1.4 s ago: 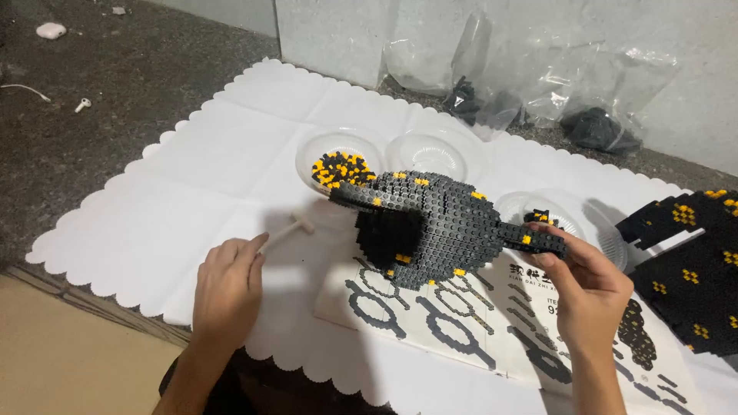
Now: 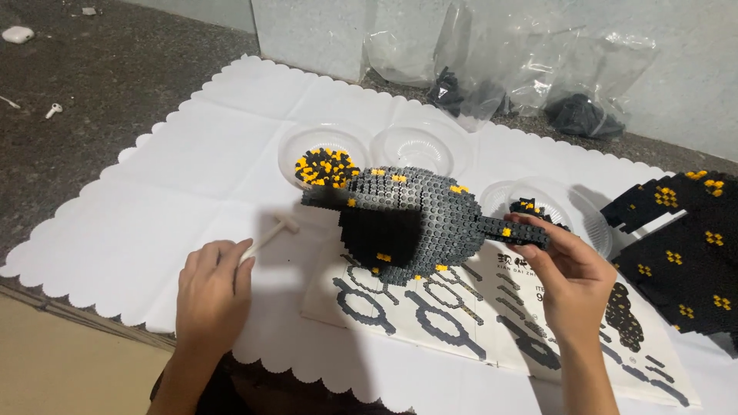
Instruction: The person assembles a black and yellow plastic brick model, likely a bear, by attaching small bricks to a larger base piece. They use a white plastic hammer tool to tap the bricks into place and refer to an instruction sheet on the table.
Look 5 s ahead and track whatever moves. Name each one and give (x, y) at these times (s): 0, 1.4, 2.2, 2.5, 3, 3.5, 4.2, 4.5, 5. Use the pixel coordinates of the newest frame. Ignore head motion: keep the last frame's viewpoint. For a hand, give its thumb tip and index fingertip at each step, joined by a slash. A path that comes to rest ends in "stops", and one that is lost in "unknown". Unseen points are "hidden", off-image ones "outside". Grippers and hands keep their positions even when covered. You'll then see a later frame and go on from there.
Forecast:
black and yellow brick bear head: (412, 224) (407, 220) (405, 227) (410, 229) (459, 219) (445, 242) (447, 231) (445, 223) (448, 221)
small white plastic hammer: (265, 240) (447, 261) (243, 270) stops
left hand: (247, 263)/(250, 243) (371, 323)/(420, 270) (333, 266)/(297, 184) (344, 237)/(334, 217) (410, 179)/(411, 160) (397, 165)/(392, 143) (402, 177)/(396, 154) (385, 194)/(378, 164) (403, 194)/(391, 149)
right hand: (520, 245)/(529, 217) (514, 252)/(519, 225) (518, 253)/(520, 223) (511, 255)/(529, 232) (561, 236)/(582, 214) (552, 230)/(566, 211) (547, 221)/(548, 210) (522, 228)/(527, 217) (514, 231)/(530, 222)

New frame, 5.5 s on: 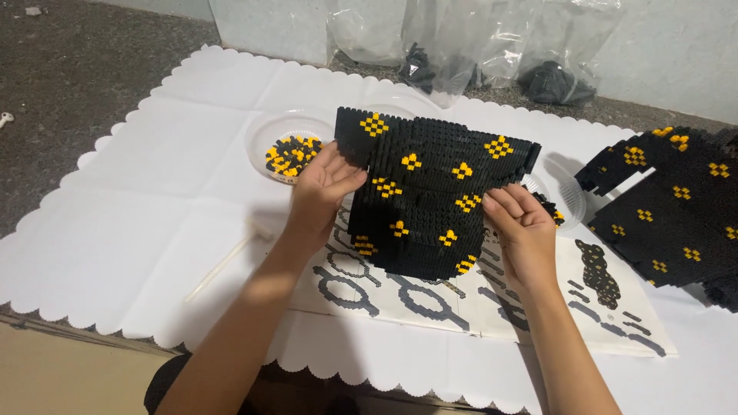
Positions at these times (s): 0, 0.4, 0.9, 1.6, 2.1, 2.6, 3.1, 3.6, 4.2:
black and yellow brick bear head: (421, 196) (421, 198) (424, 204) (426, 232) (423, 236) (431, 233) (427, 231) (426, 231) (414, 227)
small white plastic hammer: (223, 264) (223, 264) (254, 236) (490, 311) (527, 332) (516, 242) (503, 236) (496, 253) (505, 249)
left hand: (373, 175)/(355, 131) (367, 175)/(353, 136) (258, 255)/(239, 227) (430, 348)/(473, 304) (464, 345)/(456, 311) (505, 200)/(487, 166) (493, 196)/(484, 161) (506, 212)/(483, 163) (472, 254)/(472, 172)
right hand: (487, 203)/(499, 192) (495, 200)/(504, 193) (496, 199)/(513, 210) (497, 228)/(484, 202) (537, 320)/(480, 285) (512, 245)/(486, 241) (507, 237)/(479, 240) (493, 255)/(477, 266) (507, 237)/(512, 187)

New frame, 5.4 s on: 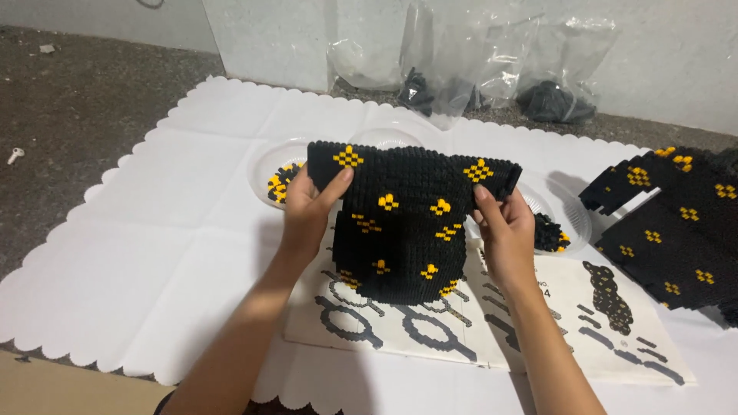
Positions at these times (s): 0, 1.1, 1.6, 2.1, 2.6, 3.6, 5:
black and yellow brick bear head: (402, 222) (413, 226) (408, 226) (407, 225) (417, 215) stops
left hand: (348, 172)/(349, 164) (365, 187)/(361, 180) (352, 189)/(356, 178) (346, 194)/(343, 185) (356, 206)/(354, 185) (357, 210)/(361, 186) (360, 211)/(362, 185)
right hand: (485, 200)/(485, 191) (495, 203)/(490, 199) (494, 207)/(492, 202) (488, 221)/(495, 206) (490, 228)/(504, 207) stops

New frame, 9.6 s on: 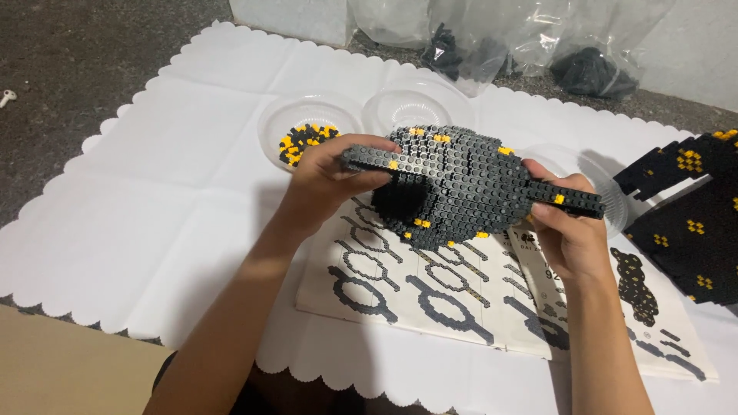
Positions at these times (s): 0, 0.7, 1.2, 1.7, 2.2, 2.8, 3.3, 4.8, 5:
black and yellow brick bear head: (451, 187) (450, 187) (447, 189) (437, 206) (425, 207) (410, 200) (394, 197) (422, 206) (422, 206)
small white plastic hammer: (525, 270) (525, 270) (525, 270) (525, 270) (525, 270) (525, 270) (541, 268) (577, 281) (577, 281)
left hand: (388, 178)/(391, 153) (386, 181)/(389, 155) (382, 176)/(384, 152) (380, 162)/(378, 147) (362, 143)/(360, 142) (350, 125)/(352, 114) (323, 114)/(323, 112) (339, 135)/(349, 162) (340, 136)/(354, 157)
right hand: (535, 210)/(557, 198) (533, 214)/(555, 199) (533, 212)/(556, 198) (525, 196)/(541, 184) (535, 193)/(529, 207) (533, 247)/(519, 222) (537, 259)/(518, 234) (555, 189)/(550, 178) (561, 180)/(564, 176)

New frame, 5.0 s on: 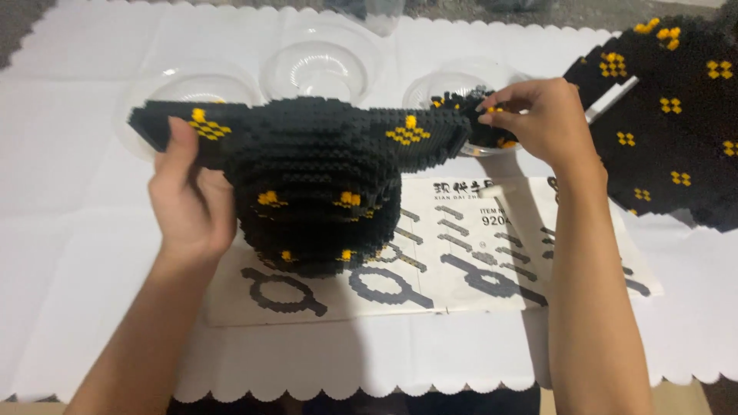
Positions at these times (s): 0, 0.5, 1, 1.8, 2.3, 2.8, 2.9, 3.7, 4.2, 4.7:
left hand: (175, 119)/(206, 142) (184, 116)/(213, 111) (178, 117)/(216, 134) (177, 119)/(215, 111) (176, 119)/(213, 109) (175, 120)/(218, 110) (178, 119)/(218, 115) (178, 119)/(217, 110) (175, 119)/(219, 114) (177, 120)/(217, 107)
right hand: (481, 116)/(484, 110) (484, 112)/(482, 107) (494, 110)/(500, 95) (491, 141)/(471, 124) (491, 132)/(479, 112) (510, 116)/(498, 111) (512, 112)/(499, 105) (498, 118)/(498, 112) (497, 130)/(492, 123) (505, 127)/(497, 121)

